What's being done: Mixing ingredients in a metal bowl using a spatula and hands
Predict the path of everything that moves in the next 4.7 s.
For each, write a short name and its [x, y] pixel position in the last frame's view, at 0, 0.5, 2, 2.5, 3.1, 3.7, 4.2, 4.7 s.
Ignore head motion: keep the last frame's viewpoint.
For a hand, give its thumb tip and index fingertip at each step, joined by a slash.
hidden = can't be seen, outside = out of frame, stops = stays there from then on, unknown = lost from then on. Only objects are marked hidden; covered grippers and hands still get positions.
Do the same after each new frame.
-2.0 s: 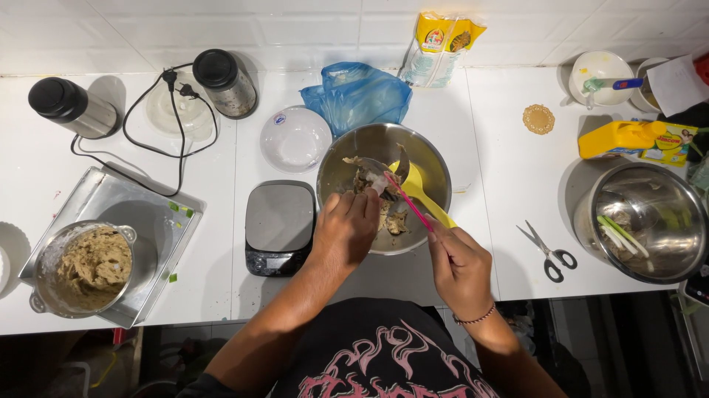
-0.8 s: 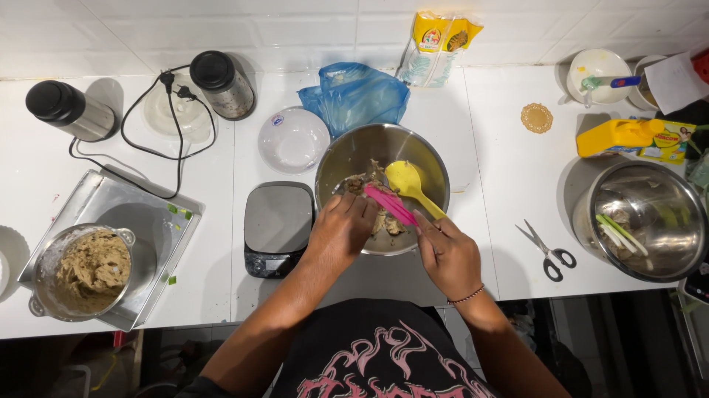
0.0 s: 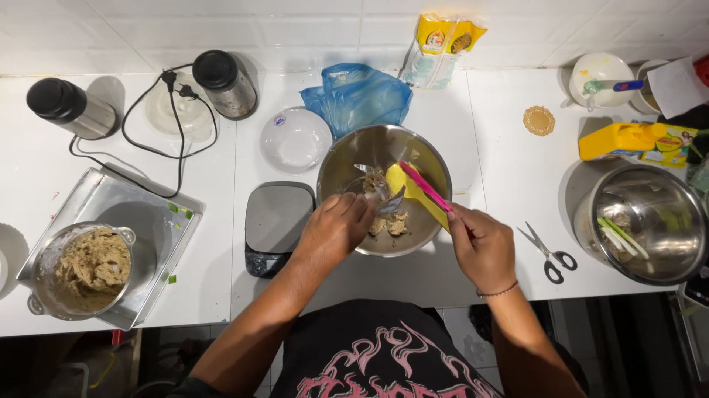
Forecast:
pink spatula: [425, 188] [414, 210] [431, 187] [427, 194] [435, 189] [456, 182] [428, 192] [417, 194]
chopper blade with white shaft: [377, 193] [373, 198] [379, 205] [358, 194] [369, 198] [374, 211] [348, 181] [354, 185]
left hand: [368, 204]/[366, 211] [377, 214]/[371, 221] [363, 211]/[363, 212] [334, 184]/[338, 179] [351, 181]/[361, 185] [351, 185]/[369, 205] [331, 169]/[335, 172] [339, 178]/[338, 174]
right hand: [454, 217]/[444, 210] [452, 215]/[444, 211] [452, 217]/[447, 213] [455, 217]/[447, 210] [501, 177]/[476, 179] [506, 180]/[494, 182] [462, 218]/[456, 213] [455, 219]/[446, 211]

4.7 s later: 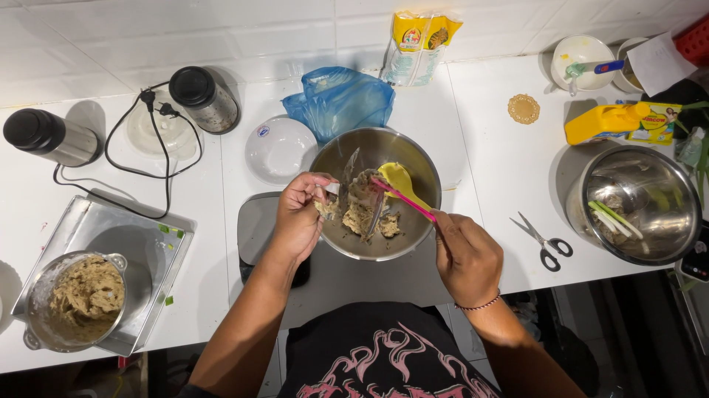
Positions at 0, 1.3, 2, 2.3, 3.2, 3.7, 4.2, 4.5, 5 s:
pink spatula: [403, 199] [396, 214] [436, 186] [401, 211] [399, 215] [407, 209] [406, 201] [431, 188] [412, 196]
chopper blade with white shaft: [341, 193] [341, 194] [348, 199] [347, 201] [348, 207] [341, 182] [350, 185] [351, 183] [365, 183]
left hand: [325, 188]/[324, 185] [319, 184]/[327, 182] [318, 188]/[328, 187] [313, 184]/[324, 184] [329, 195]/[339, 196] [320, 189]/[331, 187] [319, 184]/[331, 186] [333, 185]/[333, 184] [355, 194]/[354, 188]
right hand: [443, 221]/[434, 214] [446, 222]/[430, 219] [464, 217]/[456, 205] [429, 233]/[423, 229] [442, 225]/[429, 220] [429, 234]/[426, 230] [442, 221]/[432, 214] [461, 226]/[453, 212] [432, 236]/[426, 221]

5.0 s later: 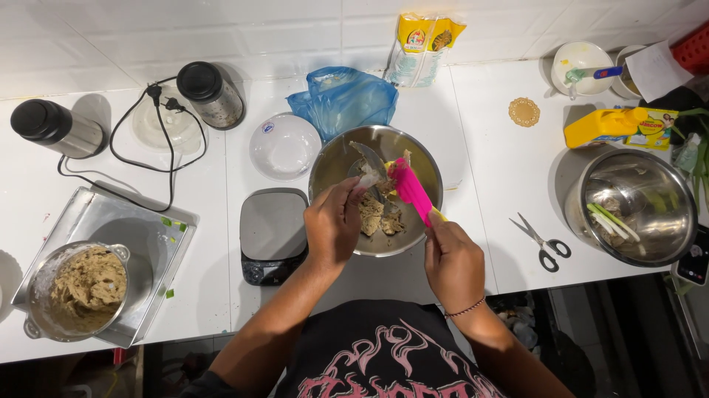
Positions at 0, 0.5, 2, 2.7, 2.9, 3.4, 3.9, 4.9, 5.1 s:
pink spatula: [414, 192] [406, 199] [402, 205] [399, 225] stops
chopper blade with white shaft: [369, 177] [369, 176] [353, 166] [299, 181] [290, 183] [304, 187] [307, 188] [320, 182] [310, 184]
left hand: [359, 187]/[358, 181] [359, 186]/[356, 178] [325, 177]/[330, 170] [270, 201]/[277, 193] [264, 206]/[266, 202] [281, 213]/[283, 206] [287, 209]/[289, 208] [298, 202]/[307, 197] [290, 206]/[302, 204]
right hand: [434, 230]/[428, 216] [430, 234]/[421, 220] [440, 233]/[428, 222] [689, 296]/outside [662, 297]/[701, 283] [670, 287]/[703, 265] [684, 285]/outside [690, 270]/outside [689, 273]/outside

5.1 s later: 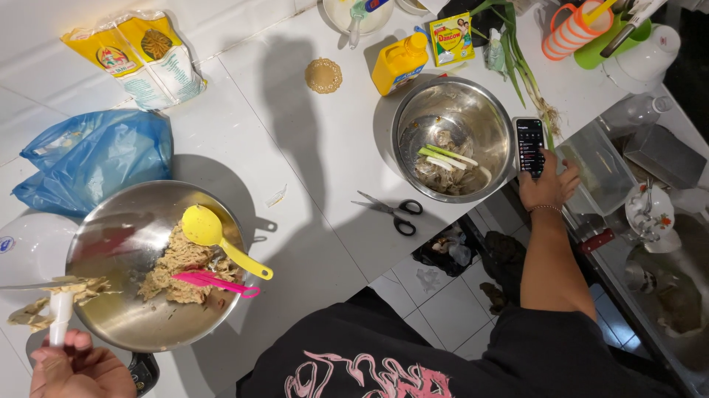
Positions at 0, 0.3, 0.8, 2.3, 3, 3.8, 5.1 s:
pink spatula: [215, 282] [215, 282] [215, 282] [170, 289] [136, 361] [136, 270] [59, 342]
chopper blade with white shaft: [61, 303] [55, 300] [56, 298] [63, 316] [88, 308] [46, 320] [58, 313]
left hand: [40, 348]/[56, 337] [52, 340]/[62, 331] [58, 334]/[65, 313] [73, 338]/[92, 352] [99, 324]/[110, 341] [44, 353]/[79, 365] [30, 337]/[31, 351]
right hand: [526, 176]/[541, 151] [518, 176]/[541, 157] [520, 173]/[536, 168] [210, 294]/[217, 283] [178, 321]/[175, 328] [190, 268]/[181, 262] [129, 368]/[122, 354]

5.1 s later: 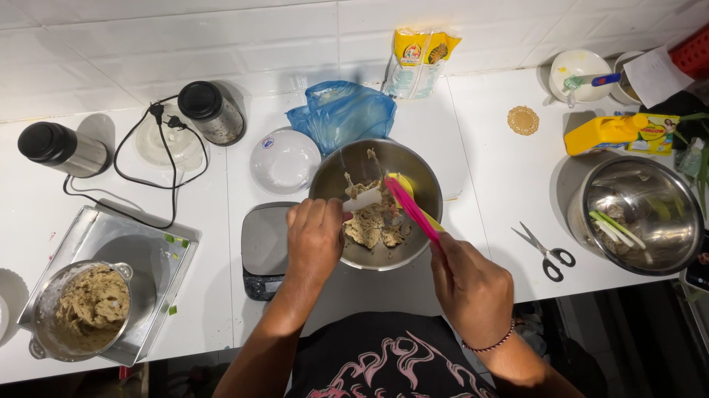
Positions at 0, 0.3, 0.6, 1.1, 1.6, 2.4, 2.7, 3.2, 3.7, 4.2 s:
pink spatula: [412, 208] [408, 216] [416, 228] [415, 223] [414, 229] [408, 238] [434, 212] [402, 210] [411, 193] [417, 200]
left hand: [338, 204]/[337, 214] [331, 202]/[336, 207] [334, 199]/[334, 204] [336, 198]/[334, 203] [330, 207]/[338, 209] [341, 205]/[336, 201] [341, 201]/[341, 194] [359, 206]/[354, 207] [360, 209]/[359, 213] [340, 204]/[336, 196]
right hand: [435, 249]/[436, 237] [433, 254]/[435, 242] [441, 257]/[440, 243] [444, 252]/[439, 237] [438, 255]/[433, 246] [427, 251]/[425, 251] [449, 244]/[448, 240] [430, 239]/[426, 230] [438, 222]/[434, 209] [434, 232]/[432, 229]

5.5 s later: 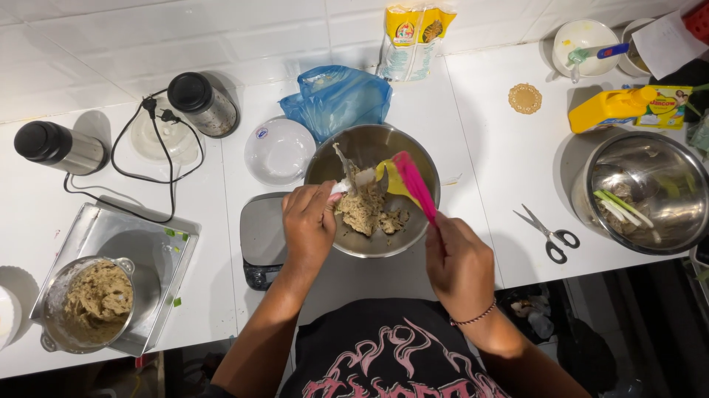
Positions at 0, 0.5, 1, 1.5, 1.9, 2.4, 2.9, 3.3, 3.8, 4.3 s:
pink spatula: [417, 188] [406, 198] [394, 218] [416, 200] [425, 195] [382, 219] [397, 217] stops
chopper blade with white shaft: [357, 178] [352, 176] [346, 179] [342, 176] [335, 170] [311, 176] [305, 183] [264, 149] [299, 159] [235, 196]
yellow plastic ladle: [398, 184] [398, 184] [398, 184] [398, 184] [398, 184] [398, 184] [368, 205] [377, 210] [381, 199] [173, 301]
left hand: [336, 194]/[334, 186] [339, 189]/[334, 184] [330, 188]/[330, 183] [324, 187]/[332, 184] [316, 186]/[325, 182] [292, 189]/[310, 198] [282, 190]/[302, 213] [247, 155]/[242, 169] [278, 147]/[282, 144] [67, 339]/[37, 358]
right hand: [432, 228]/[428, 218] [435, 220]/[430, 216] [425, 234]/[420, 235] [437, 224]/[433, 225] [436, 228]/[433, 228] [405, 229]/[399, 225] [421, 215]/[435, 200] [430, 209]/[438, 202] [444, 205]/[454, 198] [349, 246]/[356, 237]

